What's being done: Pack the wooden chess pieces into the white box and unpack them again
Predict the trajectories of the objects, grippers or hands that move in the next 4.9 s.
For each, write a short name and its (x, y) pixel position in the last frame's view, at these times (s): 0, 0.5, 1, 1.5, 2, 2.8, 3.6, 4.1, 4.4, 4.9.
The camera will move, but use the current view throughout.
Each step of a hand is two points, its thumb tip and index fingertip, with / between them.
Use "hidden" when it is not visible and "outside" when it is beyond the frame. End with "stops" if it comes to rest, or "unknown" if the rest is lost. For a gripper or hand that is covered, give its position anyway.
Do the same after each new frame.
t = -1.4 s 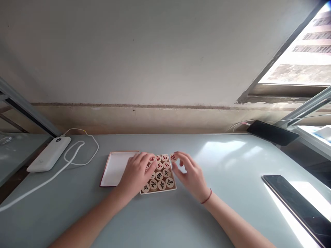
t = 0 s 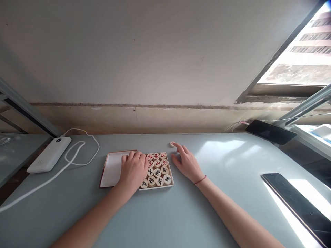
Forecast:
wooden chess piece, red character: hidden hidden hidden (154, 160) (174, 143) stops
wooden chess piece, red character: (151, 156) (151, 156) (151, 156) (151, 156) (151, 156) (151, 156) (148, 157) (183, 144) (182, 145) (180, 146)
wooden chess piece, red character: hidden hidden hidden hidden hidden hidden hidden (151, 158) (157, 161) (187, 142)
left hand: (145, 157)/(144, 162) (143, 158)/(146, 156) (143, 156)/(144, 160) (158, 161)/(160, 159) (140, 163)/(142, 163) (140, 164)/(144, 164) (152, 158)/(151, 159) (152, 159)/(152, 157) (157, 165)/(159, 158) (159, 168)/(163, 160)
right hand: (175, 154)/(172, 145) (174, 156)/(171, 149) (174, 156)/(170, 151) (162, 169)/(156, 162) (172, 145)/(173, 143) (174, 145)/(175, 140) (164, 160)/(165, 150) (182, 147)/(181, 147) (173, 154)/(172, 151) (183, 146)/(183, 142)

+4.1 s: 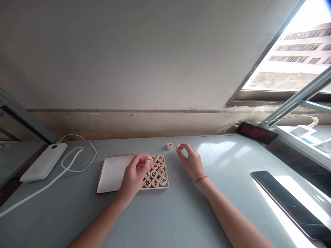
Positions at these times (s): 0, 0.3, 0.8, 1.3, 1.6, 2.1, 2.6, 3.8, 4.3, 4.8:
wooden chess piece, red character: (149, 161) (155, 164) (182, 145) (176, 145) stops
wooden chess piece, red character: (154, 158) (154, 158) (154, 158) (154, 158) (154, 158) (154, 159) (161, 155) (181, 147) (181, 147) hidden
wooden chess piece, red character: hidden hidden hidden hidden hidden hidden hidden (167, 159) (182, 144) (181, 145)
left hand: (150, 162)/(149, 160) (155, 168)/(156, 161) (156, 170)/(161, 162) (155, 169)/(160, 166) (154, 168)/(160, 165) (153, 158)/(151, 163) (159, 157)/(158, 157) (163, 163)/(170, 158) (162, 162)/(166, 159) (157, 160)/(161, 159)
right hand: (178, 150)/(177, 149) (169, 156)/(169, 154) (179, 149)/(179, 145) (177, 149)/(177, 148) (177, 149)/(176, 146) (167, 156)/(166, 154) (166, 162)/(163, 156) (167, 158)/(165, 155) (182, 146)/(182, 143) (181, 148)/(181, 146)

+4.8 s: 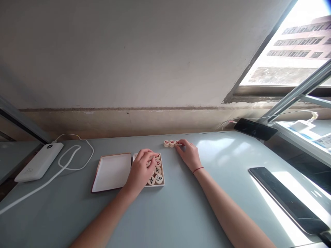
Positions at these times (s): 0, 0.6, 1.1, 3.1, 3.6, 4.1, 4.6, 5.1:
wooden chess piece, red character: hidden (158, 156) (160, 154) (183, 145) hidden hidden hidden hidden
wooden chess piece, red character: hidden hidden (157, 157) (183, 143) stops
left hand: (152, 158)/(157, 157) (156, 155)/(155, 161) (158, 153)/(158, 157) unknown
right hand: (178, 146)/(178, 144) (164, 156)/(161, 158) (162, 160)/(159, 156) (183, 147)/(182, 144) (182, 146)/(181, 142) (160, 161)/(156, 161) (160, 160)/(158, 163) (159, 160)/(157, 164)

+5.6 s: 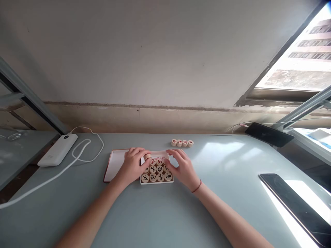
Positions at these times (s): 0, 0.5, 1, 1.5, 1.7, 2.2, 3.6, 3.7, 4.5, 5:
wooden chess piece, red character: (147, 157) (174, 150) (176, 150) hidden hidden hidden hidden hidden hidden hidden
wooden chess piece, red character: hidden (146, 152) (160, 164) (176, 148) stops
wooden chess piece, red character: (154, 162) (154, 162) hidden hidden hidden hidden (180, 146) (184, 147) (182, 149) hidden
wooden chess piece, red character: hidden hidden hidden hidden hidden hidden (151, 156) (150, 155) (187, 145) (183, 146)
left hand: (150, 159)/(152, 156) (150, 155)/(149, 149) (158, 166)/(162, 159) (153, 161)/(157, 158) (151, 160)/(156, 159) (151, 160)/(154, 160) (153, 158)/(155, 156) (152, 158)/(154, 153) (159, 165)/(162, 158) (157, 164)/(161, 159)
right hand: (166, 159)/(164, 153) (174, 154)/(174, 153) (161, 166)/(161, 161) (176, 153)/(174, 147) (177, 153)/(174, 147) (177, 150)/(175, 146) (179, 148)/(179, 148) (184, 147)/(183, 148) (183, 148)/(181, 144) (183, 151)/(182, 148)

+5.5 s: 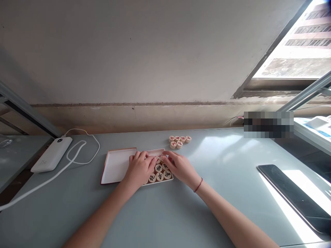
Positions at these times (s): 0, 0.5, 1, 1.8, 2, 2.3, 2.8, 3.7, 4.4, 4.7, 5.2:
wooden chess piece, red character: (157, 158) (158, 157) (184, 141) (186, 147) (186, 147) (186, 147) hidden hidden hidden hidden hidden
wooden chess piece, red character: hidden hidden (153, 156) (164, 162) (189, 145) (190, 145) (186, 144) stops
wooden chess piece, red character: (163, 158) (163, 158) (163, 158) (163, 158) (163, 158) (163, 158) (163, 158) (164, 159) (173, 157) (195, 143) (192, 147)
wooden chess piece, red character: hidden hidden hidden hidden hidden hidden hidden hidden (165, 158) (159, 154) (165, 159)
left hand: (154, 160)/(154, 162) (157, 160)/(156, 159) (153, 159)/(153, 156) (162, 169)/(161, 158) (159, 168)/(157, 154) (158, 168)/(160, 156) (156, 167)/(160, 158) (164, 160)/(162, 164) (165, 160)/(163, 160) (159, 156)/(160, 150) (165, 162)/(165, 157)
right hand: (164, 156)/(162, 155) (165, 158)/(162, 155) (186, 145)/(182, 143) (167, 159)/(165, 164) (187, 144)/(186, 149) (190, 144)/(191, 151) (187, 149)/(190, 149) (168, 157)/(163, 159) (175, 156)/(171, 154) (195, 141)/(195, 142) (171, 158)/(171, 154)

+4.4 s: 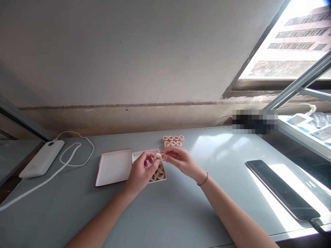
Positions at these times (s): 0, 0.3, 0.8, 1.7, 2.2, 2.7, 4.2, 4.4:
wooden chess piece, red character: (164, 156) (187, 142) (184, 146) hidden hidden hidden hidden hidden
wooden chess piece, red character: (158, 157) (152, 154) (157, 159) (185, 144) stops
wooden chess piece, black character: hidden hidden hidden hidden (137, 171) (138, 172) (168, 151) hidden
wooden chess piece, black character: hidden hidden hidden hidden hidden hidden (149, 168) (159, 158)
left hand: (158, 160)/(156, 159) (152, 156)/(153, 150) (158, 162)/(158, 157) (157, 163)/(159, 157) (142, 158)/(144, 160) (140, 167)/(139, 172) (152, 171)/(154, 162) (150, 170)/(152, 161)
right hand: (167, 155)/(163, 153) (187, 140)/(188, 141) (163, 157)/(164, 153) (185, 147)/(185, 146) (168, 151)/(166, 149) (157, 159)/(157, 163) (153, 166)/(152, 167) (162, 155)/(162, 159)

